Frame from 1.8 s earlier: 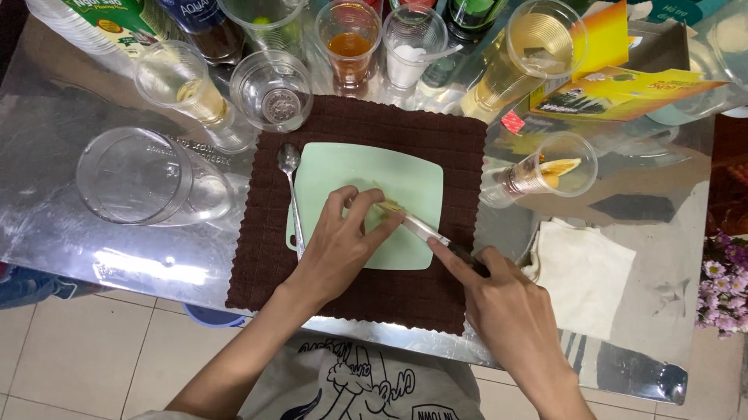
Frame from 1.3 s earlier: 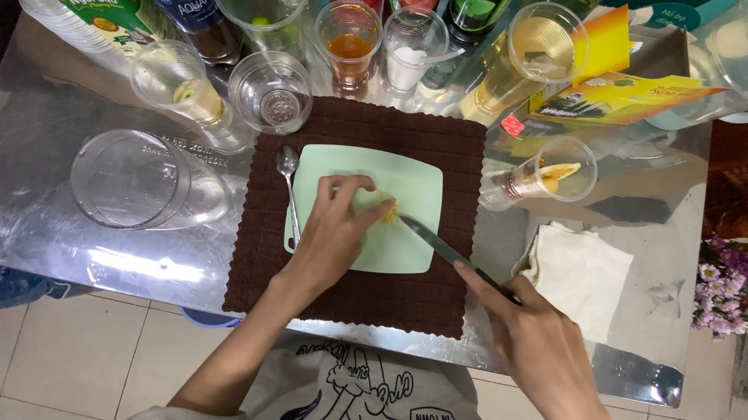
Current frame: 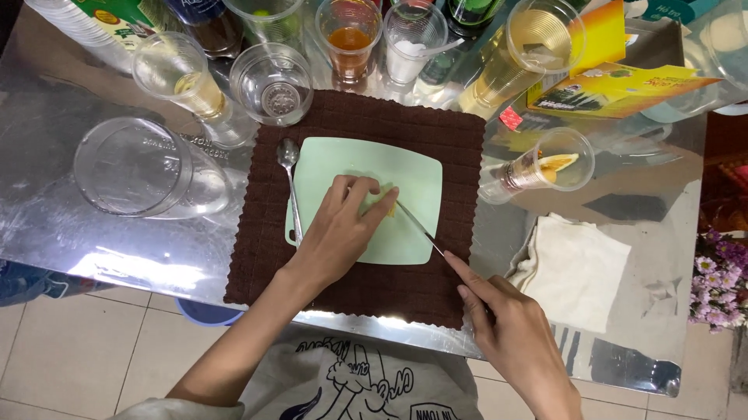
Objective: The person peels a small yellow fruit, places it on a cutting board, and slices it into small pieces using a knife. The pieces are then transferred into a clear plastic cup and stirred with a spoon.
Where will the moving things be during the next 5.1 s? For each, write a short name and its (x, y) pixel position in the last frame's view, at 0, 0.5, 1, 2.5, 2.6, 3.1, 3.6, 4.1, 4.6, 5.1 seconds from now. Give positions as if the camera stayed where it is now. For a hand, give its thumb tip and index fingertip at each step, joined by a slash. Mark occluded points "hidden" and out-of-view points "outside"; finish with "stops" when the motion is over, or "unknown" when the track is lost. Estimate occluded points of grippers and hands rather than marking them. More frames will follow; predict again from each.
small knife with dark wooden handle: (445, 255) (453, 258) (447, 289) (449, 250) (449, 252) (450, 263) (457, 257) (439, 262) (430, 228) (431, 232)
left hand: (352, 209)/(391, 191) (373, 221)/(371, 190) (383, 216)/(393, 205) (382, 228)/(366, 209) (382, 227)/(364, 208) (394, 223)/(383, 204) (389, 201)/(389, 195) (385, 224)/(383, 206) (346, 233)/(377, 205) (374, 215)/(374, 203)
right hand: (465, 295)/(451, 249) (468, 297)/(462, 250) (457, 315)/(445, 269) (464, 284)/(453, 240) (465, 287)/(455, 241) (466, 300)/(458, 254) (470, 291)/(464, 246) (454, 296)/(445, 250) (447, 269)/(436, 225) (454, 275)/(435, 230)

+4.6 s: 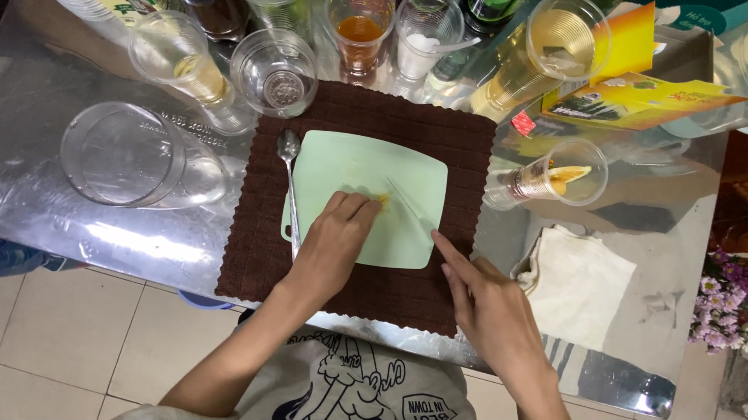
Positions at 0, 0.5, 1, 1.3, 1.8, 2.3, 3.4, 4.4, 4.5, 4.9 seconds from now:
small knife with dark wooden handle: (432, 232) (433, 236) (435, 242) (430, 247) (425, 255) (425, 260) (420, 261) (419, 262) (420, 263) (427, 265)
left hand: (346, 230)/(379, 204) (375, 214)/(376, 202) (378, 216)/(384, 202) (377, 216)/(378, 193) (376, 219)/(375, 207) (374, 215)/(374, 208) (348, 229)/(378, 206) (371, 218)/(379, 194) stops
right hand: (447, 276)/(439, 229) (453, 281)/(437, 234) (451, 288)/(441, 238) (452, 286)/(437, 238) (444, 296)/(435, 245) (432, 305)/(431, 256) (426, 304)/(428, 256) (424, 310)/(426, 262) (424, 309)/(427, 261) (429, 308)/(439, 261)

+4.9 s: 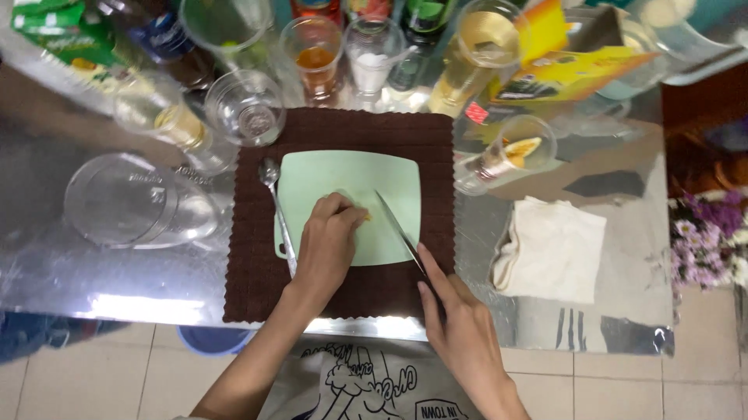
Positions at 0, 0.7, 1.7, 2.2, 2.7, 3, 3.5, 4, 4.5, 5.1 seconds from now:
small knife with dark wooden handle: (414, 252) (401, 232) hidden hidden (420, 254) (421, 238) (407, 233) (389, 252) stops
cut yellow fruit pieces: (365, 216) hidden hidden hidden hidden (349, 218) (365, 212) (366, 208) (368, 205) (366, 200)
right hand: (423, 291)/(423, 246) (415, 258)/(422, 244) unknown

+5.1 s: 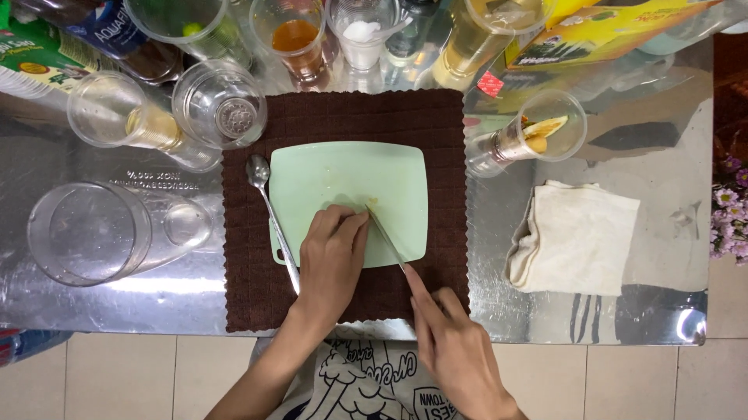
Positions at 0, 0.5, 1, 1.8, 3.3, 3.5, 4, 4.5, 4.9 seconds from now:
left hand: (365, 223)/(365, 213) (366, 223)/(367, 216) (352, 234)/(363, 212) (362, 222)/(363, 215) (360, 225)/(364, 212) (361, 222)/(360, 215) (362, 223)/(362, 213) (358, 224)/(359, 217) (343, 239)/(360, 213)
right hand: (416, 310)/(409, 268) (415, 305)/(406, 259) (421, 306)/(416, 262) (416, 300)/(410, 256) (439, 299)/(418, 250) (426, 313)/(410, 261) (409, 298)/(401, 254) (410, 313)/(404, 264) (407, 298)/(402, 253)

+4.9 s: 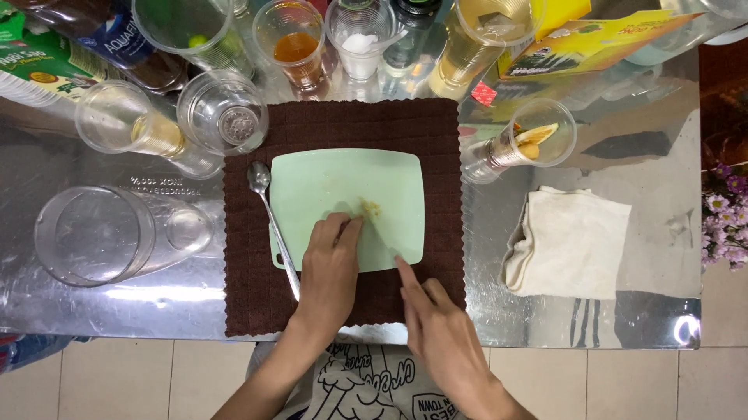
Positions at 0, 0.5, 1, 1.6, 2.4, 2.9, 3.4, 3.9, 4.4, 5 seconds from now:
small knife with dark wooden handle: (396, 257) (394, 265) (390, 266) (395, 260) (389, 265) (385, 266) (388, 260) (407, 272) (408, 270) (415, 273)
left hand: (342, 243)/(359, 217) (350, 235)/(357, 221) (354, 228)/(355, 224) (352, 229)/(353, 222) (349, 231)/(349, 224) (350, 232)/(350, 226) (329, 240)/(348, 224) (327, 232)/(358, 225) (326, 243)/(369, 229) (338, 237)/(372, 220)
right hand: (405, 300)/(400, 256) (407, 312)/(400, 264) (406, 315)/(399, 269) (407, 303)/(400, 260) (407, 308)/(394, 263) (403, 309)/(392, 264) (405, 299)/(394, 260) (428, 311)/(409, 272) (426, 308)/(407, 266) (429, 292)/(415, 259)

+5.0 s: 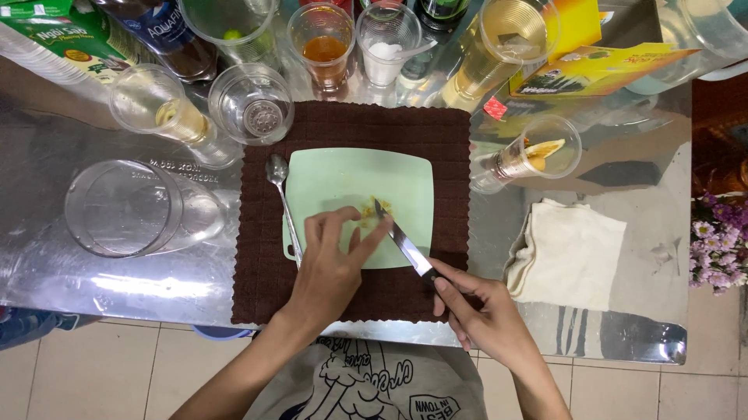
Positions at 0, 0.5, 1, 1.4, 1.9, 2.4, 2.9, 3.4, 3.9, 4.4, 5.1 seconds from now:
small knife with dark wooden handle: (425, 270) (443, 272) (451, 222) (439, 219) (400, 182) stops
cut yellow fruit pieces: (375, 209) (375, 209) (375, 209) (375, 209) (375, 209) (375, 209) (362, 213) (354, 215) hidden hidden (365, 221)
tall clear plastic measuring cup: (138, 209) (138, 209) (138, 209) (138, 209) (138, 209) (138, 209) (138, 209) (138, 209) (139, 209) (140, 224) (284, 216)
left hand: (352, 231)/(389, 215) (341, 238)/(374, 210) (365, 226)/(368, 217) (354, 242)/(354, 231) (262, 284)/(257, 279) (175, 290)/(164, 293) (157, 278)/(144, 284) (156, 274)/(142, 278) (205, 237)/(79, 194) (205, 233)/(94, 197) (310, 250)/(242, 175)
right hand: (437, 288)/(425, 257) (457, 298)/(445, 264) (458, 248)/(455, 221) (431, 246)/(428, 221) (406, 237)/(373, 196) (407, 232)/(366, 198) (362, 226)/(349, 198) (374, 231)/(357, 204) (386, 228)/(333, 221) (387, 222)/(349, 222) (384, 216)/(366, 216)

